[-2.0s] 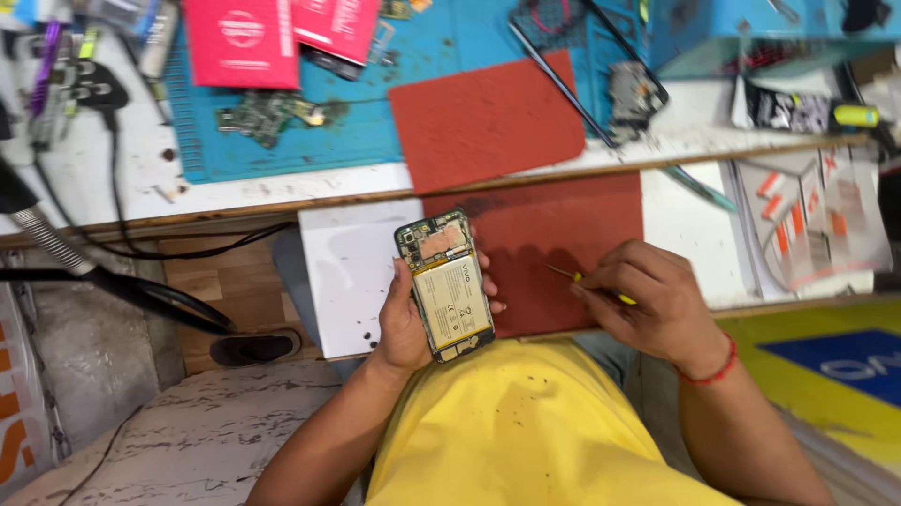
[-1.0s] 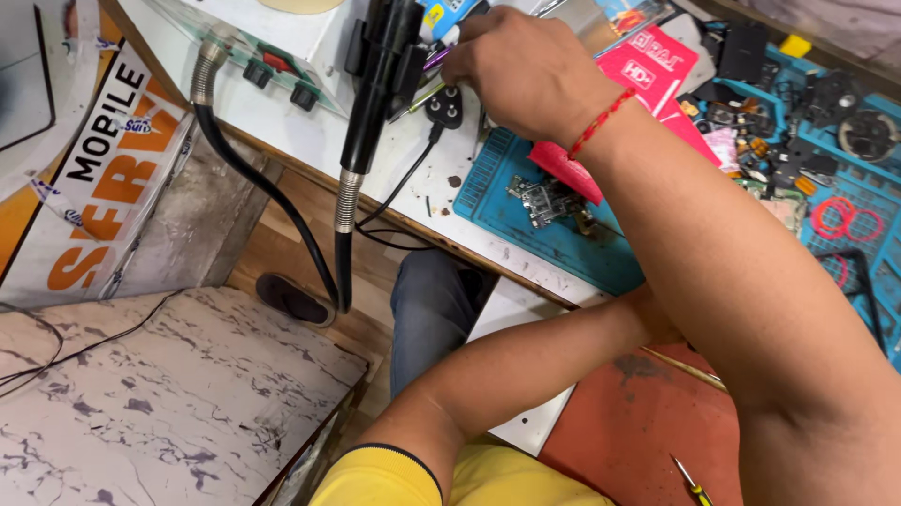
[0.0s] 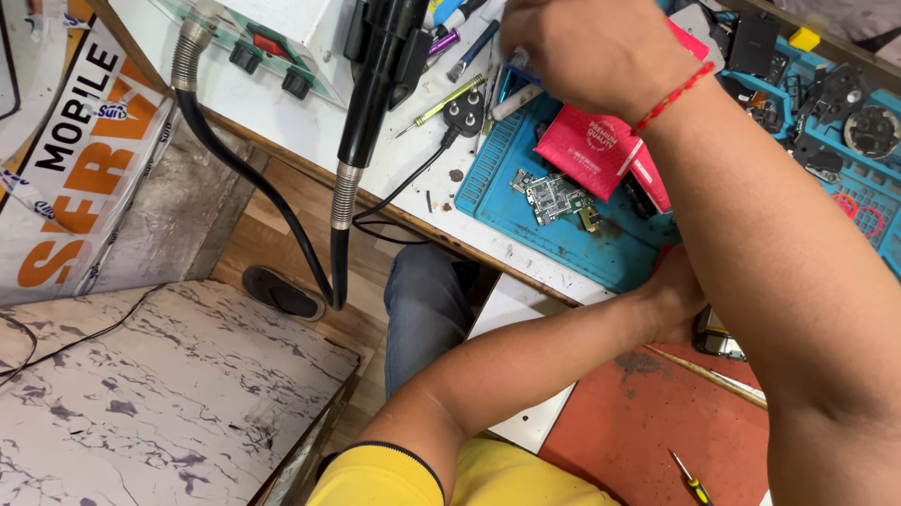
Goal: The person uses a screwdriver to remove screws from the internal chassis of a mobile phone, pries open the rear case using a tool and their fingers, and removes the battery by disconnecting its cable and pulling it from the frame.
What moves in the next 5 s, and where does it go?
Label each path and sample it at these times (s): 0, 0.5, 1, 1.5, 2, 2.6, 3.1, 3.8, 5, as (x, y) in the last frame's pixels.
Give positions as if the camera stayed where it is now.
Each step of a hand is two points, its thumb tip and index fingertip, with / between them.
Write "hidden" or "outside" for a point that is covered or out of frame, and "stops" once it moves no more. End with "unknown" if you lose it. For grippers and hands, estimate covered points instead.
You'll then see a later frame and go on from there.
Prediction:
opened smartphone chassis: (717, 335) (706, 340) (705, 336) (693, 335) (758, 288) (772, 300) (778, 313) (762, 311) (735, 300)
metal tweezers: hidden hidden hidden hidden (813, 430) (752, 421) outside (861, 498) (794, 491)
white phone battery: hidden hidden hidden hidden (784, 321) (842, 374) (844, 377) (835, 368) (847, 365)
clear plastic packet with blue edge: (524, 67) (558, 54) (587, 43) stops
left hand: (744, 249)/(765, 258) (750, 248)/(770, 255) (733, 237)/(769, 254) (718, 227)/(770, 251) (741, 212)/(824, 290) (747, 242)/(833, 286) (783, 342)/(836, 292) (774, 246)/(820, 297) (753, 250)/(793, 279)
right hand: (536, 46)/(512, 46) (501, 114)/(488, 95) (489, 143)/(474, 152) (511, 56)/(493, 59) (823, 388)/(829, 376) (746, 415)/(741, 402) outside (792, 441)/(818, 444) (755, 428)/(765, 423)

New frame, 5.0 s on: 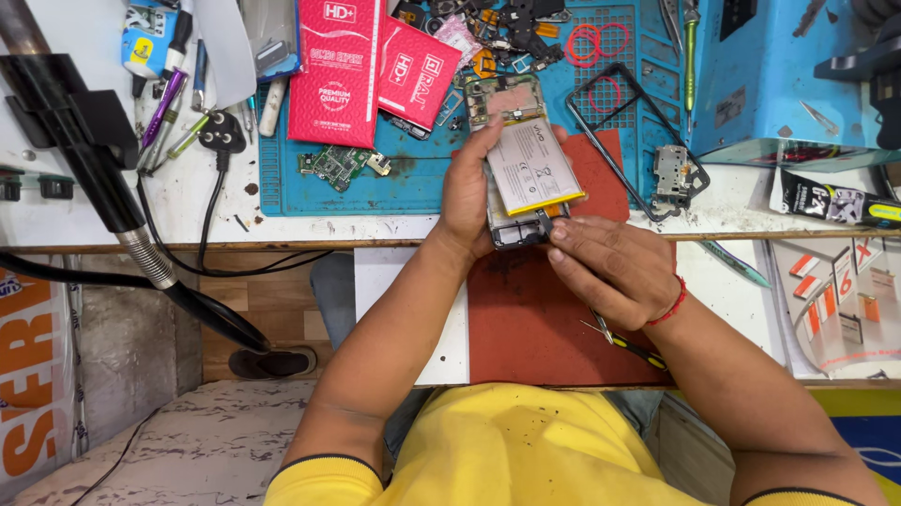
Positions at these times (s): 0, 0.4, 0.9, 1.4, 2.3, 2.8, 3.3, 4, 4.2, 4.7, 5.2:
opened smartphone chassis: (515, 162) (529, 162) (533, 154) (531, 161) (568, 274) (562, 277) (555, 250) (526, 238) (531, 234) (546, 236) (561, 226)
metal tweezers: (588, 288) (632, 295) (760, 292) (733, 294) (760, 312) stops
white phone battery: (534, 166) (556, 176) (712, 322) (722, 332) (767, 341) stops
left hand: (491, 114)/(547, 117) (492, 108)/(564, 119) (484, 103)/(571, 115) (477, 108)/(566, 119) (544, 226)/(600, 232) (542, 224)/(594, 238) (496, 220)/(580, 208) (451, 212)/(544, 193) (462, 217)/(552, 189) (525, 222)/(555, 180) (566, 275)/(559, 170)
right hand: (562, 255)/(557, 248) (578, 223)/(581, 220) (746, 301)/(760, 278) (735, 305)/(728, 284) (584, 254)/(594, 245) (587, 258)/(602, 255) (598, 326)/(572, 304) (616, 332)/(610, 334) (533, 319)/(564, 283) (561, 321)/(571, 285) (577, 318)/(590, 262)

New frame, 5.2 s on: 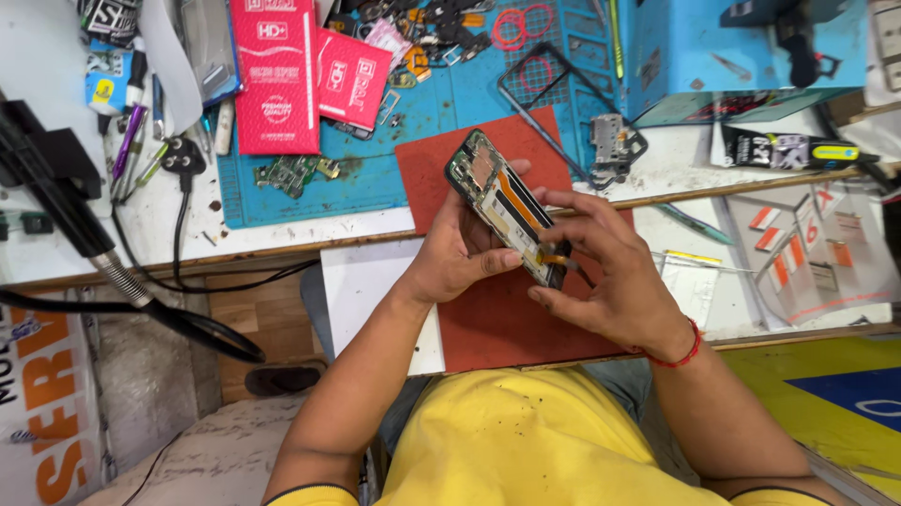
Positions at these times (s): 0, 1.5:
left hand: (516, 256)/(500, 153) (487, 192)/(472, 175)
right hand: (538, 297)/(542, 240) (723, 229)/(739, 234)

